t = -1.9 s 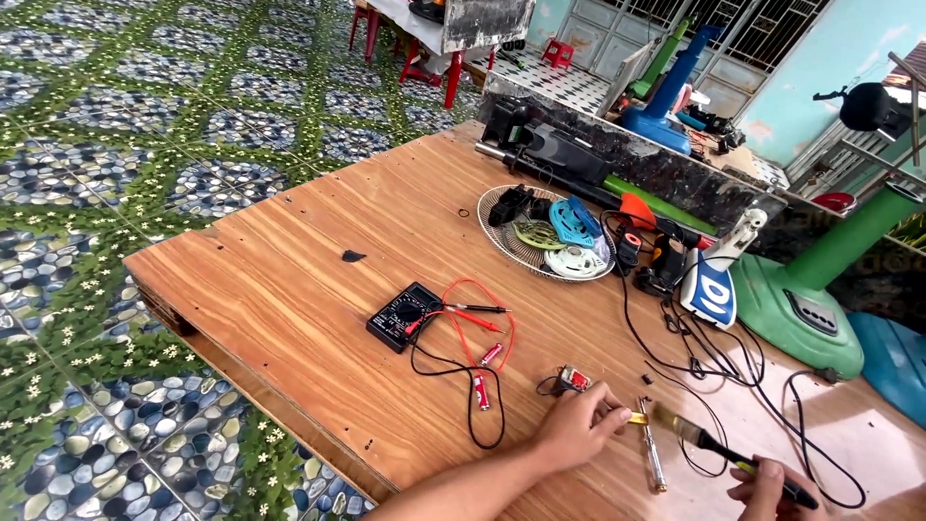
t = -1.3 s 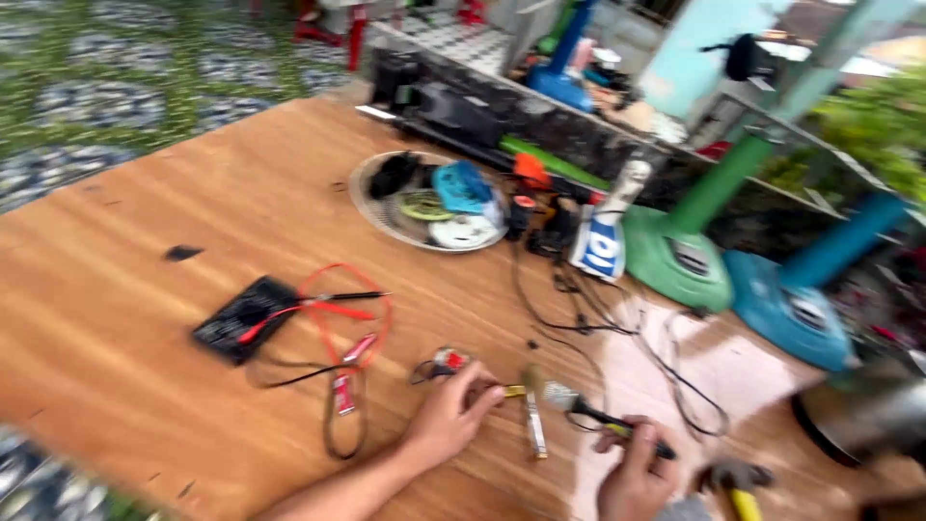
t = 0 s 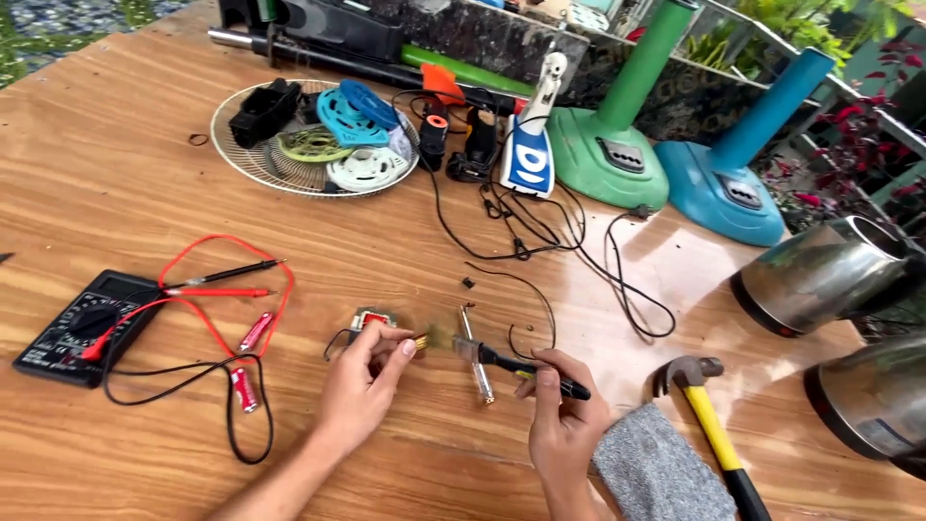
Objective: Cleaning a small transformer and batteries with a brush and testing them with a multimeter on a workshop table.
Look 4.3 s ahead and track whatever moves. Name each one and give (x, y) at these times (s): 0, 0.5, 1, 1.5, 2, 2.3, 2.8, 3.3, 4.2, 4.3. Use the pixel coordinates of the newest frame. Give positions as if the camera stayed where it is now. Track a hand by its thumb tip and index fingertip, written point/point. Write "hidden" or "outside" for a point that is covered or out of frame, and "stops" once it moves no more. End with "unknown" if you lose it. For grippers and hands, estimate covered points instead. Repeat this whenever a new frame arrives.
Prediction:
black-handled paintbrush: (509, 363) (502, 366) (516, 365) (517, 349) (530, 350) (521, 352) (523, 357) (538, 361) stops
right hand: (558, 370)/(544, 357) (553, 371)/(540, 368) (567, 367)/(548, 365) (560, 350)/(542, 350) (571, 354)/(555, 352) (565, 355)/(548, 353) (574, 360)/(555, 358) (588, 366)/(568, 363) stops

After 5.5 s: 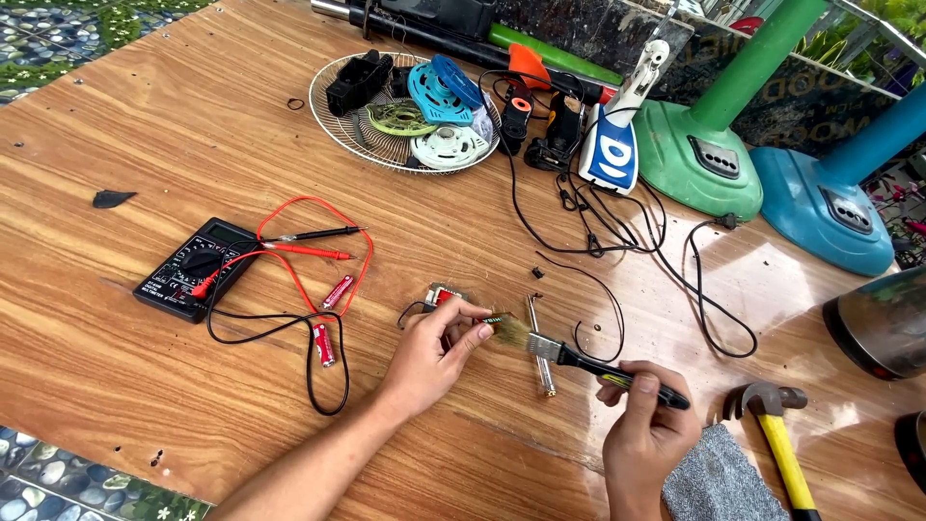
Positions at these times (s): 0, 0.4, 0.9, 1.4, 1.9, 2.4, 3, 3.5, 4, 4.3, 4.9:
right hand: (650, 374)/(629, 370) (648, 371)/(626, 368) (645, 366)/(623, 364) (645, 366)/(623, 364) (650, 371)/(630, 367) (651, 376)/(630, 372) (649, 363)/(628, 364) (633, 379)/(614, 374) (646, 368)/(625, 364) (647, 367)/(626, 363) (626, 371)/(609, 364)

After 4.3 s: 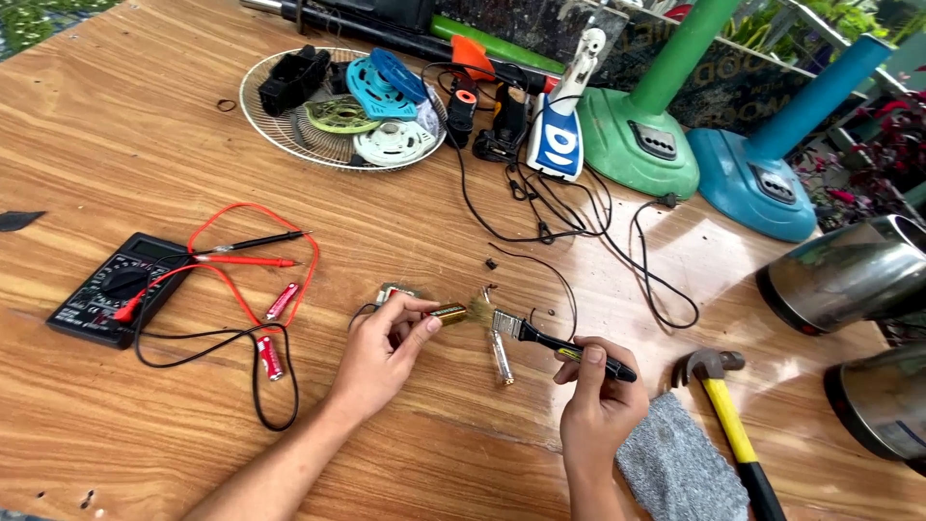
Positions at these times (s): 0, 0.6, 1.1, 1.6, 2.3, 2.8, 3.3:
black-handled paintbrush: (551, 342) (536, 344) (529, 344) (534, 344) (534, 346) (543, 342) (555, 334)
right hand: (594, 347)/(575, 345) (574, 352)/(559, 348) (571, 351)/(556, 345) (574, 349)/(559, 346) (588, 347)/(570, 347) (587, 342)/(572, 341) (595, 342)/(579, 339)

